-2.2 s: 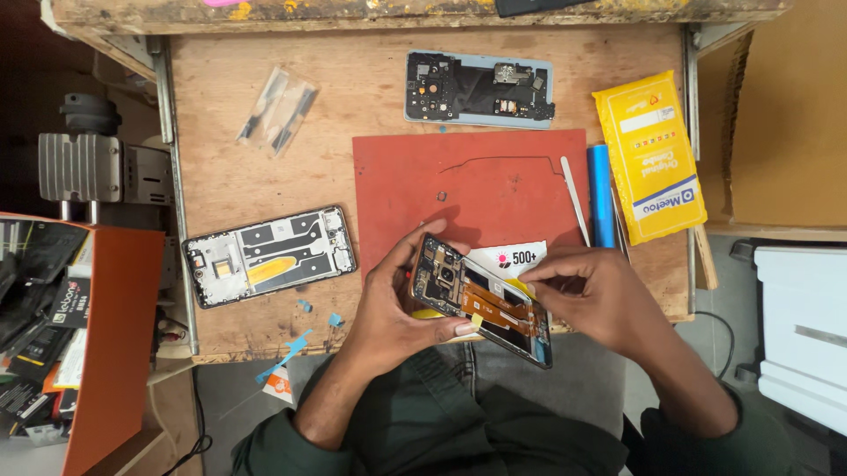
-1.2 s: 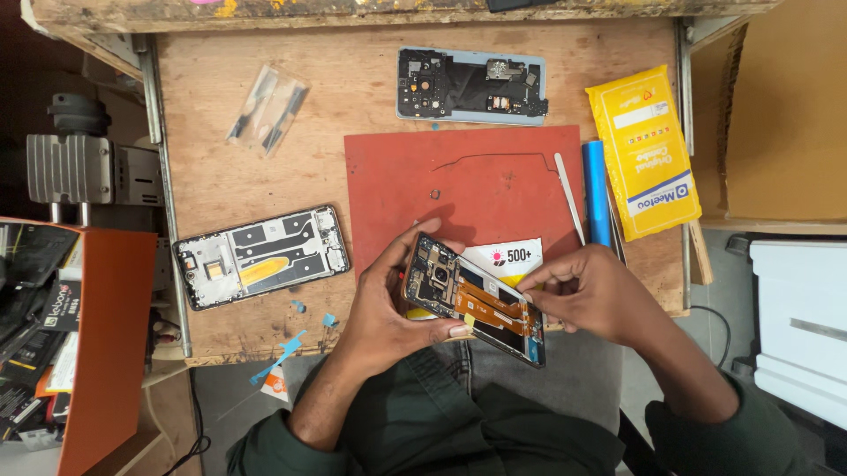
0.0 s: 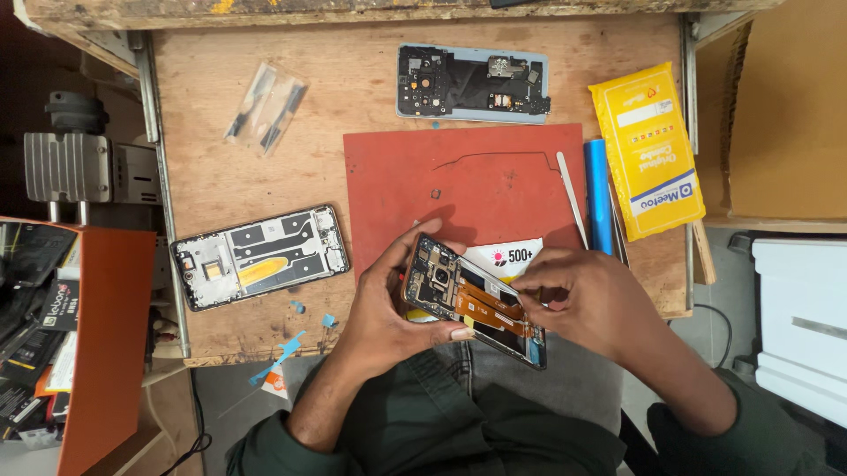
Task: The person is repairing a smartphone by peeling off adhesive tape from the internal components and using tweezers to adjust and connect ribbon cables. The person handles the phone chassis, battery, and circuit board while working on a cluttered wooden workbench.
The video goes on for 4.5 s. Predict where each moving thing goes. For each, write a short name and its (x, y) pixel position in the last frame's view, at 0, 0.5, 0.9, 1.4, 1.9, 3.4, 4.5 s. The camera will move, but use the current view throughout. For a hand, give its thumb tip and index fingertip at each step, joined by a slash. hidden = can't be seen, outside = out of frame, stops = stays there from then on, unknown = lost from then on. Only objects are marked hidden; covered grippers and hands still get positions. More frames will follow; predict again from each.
right hand: (525, 306)/(513, 283) (524, 307)/(518, 293) (526, 307)/(512, 282) (524, 298)/(519, 289) (523, 298)/(516, 289) (504, 288)/(495, 268) (502, 289)/(497, 274)

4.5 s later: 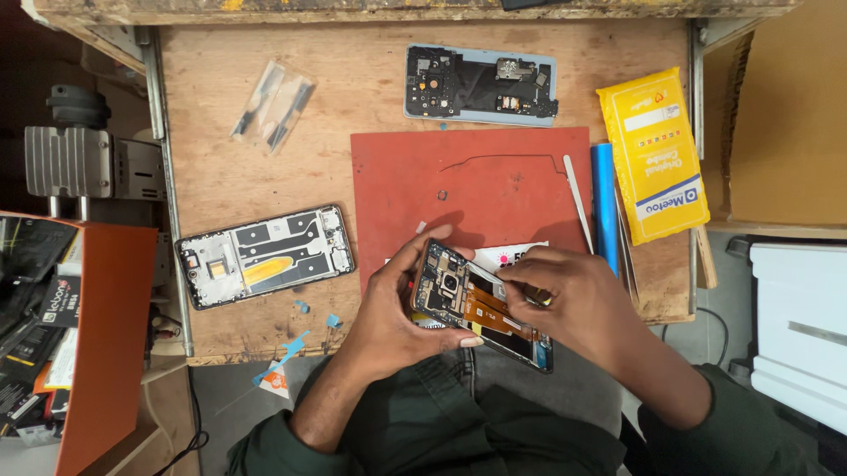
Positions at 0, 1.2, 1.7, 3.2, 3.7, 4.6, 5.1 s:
right hand: (509, 291)/(504, 276) (502, 298)/(496, 276) (497, 290)/(492, 271) (486, 284)/(482, 262) (488, 284)/(486, 269) (481, 282)/(487, 273) (544, 289)/(537, 272)

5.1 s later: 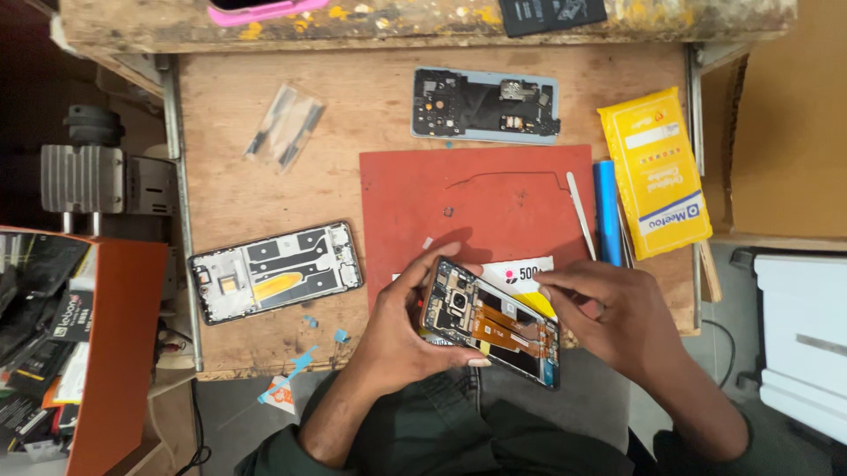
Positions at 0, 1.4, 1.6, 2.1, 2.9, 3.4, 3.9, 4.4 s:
left hand: (485, 361)/(459, 243) (485, 352)/(452, 242) (488, 355)/(456, 239) (494, 354)/(459, 237) (492, 352)/(457, 238) (493, 355)/(460, 235) (486, 364)/(456, 239) (453, 313)/(439, 263)
right hand: (549, 295)/(541, 278) (555, 318)/(547, 304) (549, 316)/(542, 305) (552, 318)/(540, 305) (549, 320)/(539, 305) (548, 320)/(543, 306) (546, 325)/(545, 308) (540, 324)/(542, 304)

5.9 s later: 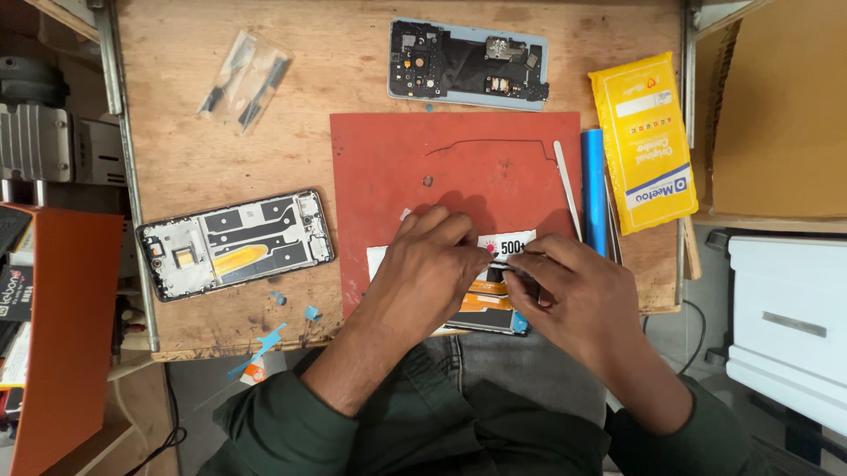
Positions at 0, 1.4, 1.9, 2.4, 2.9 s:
left hand: (480, 267)/(484, 267) (441, 272)/(451, 263) (472, 277)/(469, 272) (471, 278)/(466, 272) (465, 273)/(464, 269)

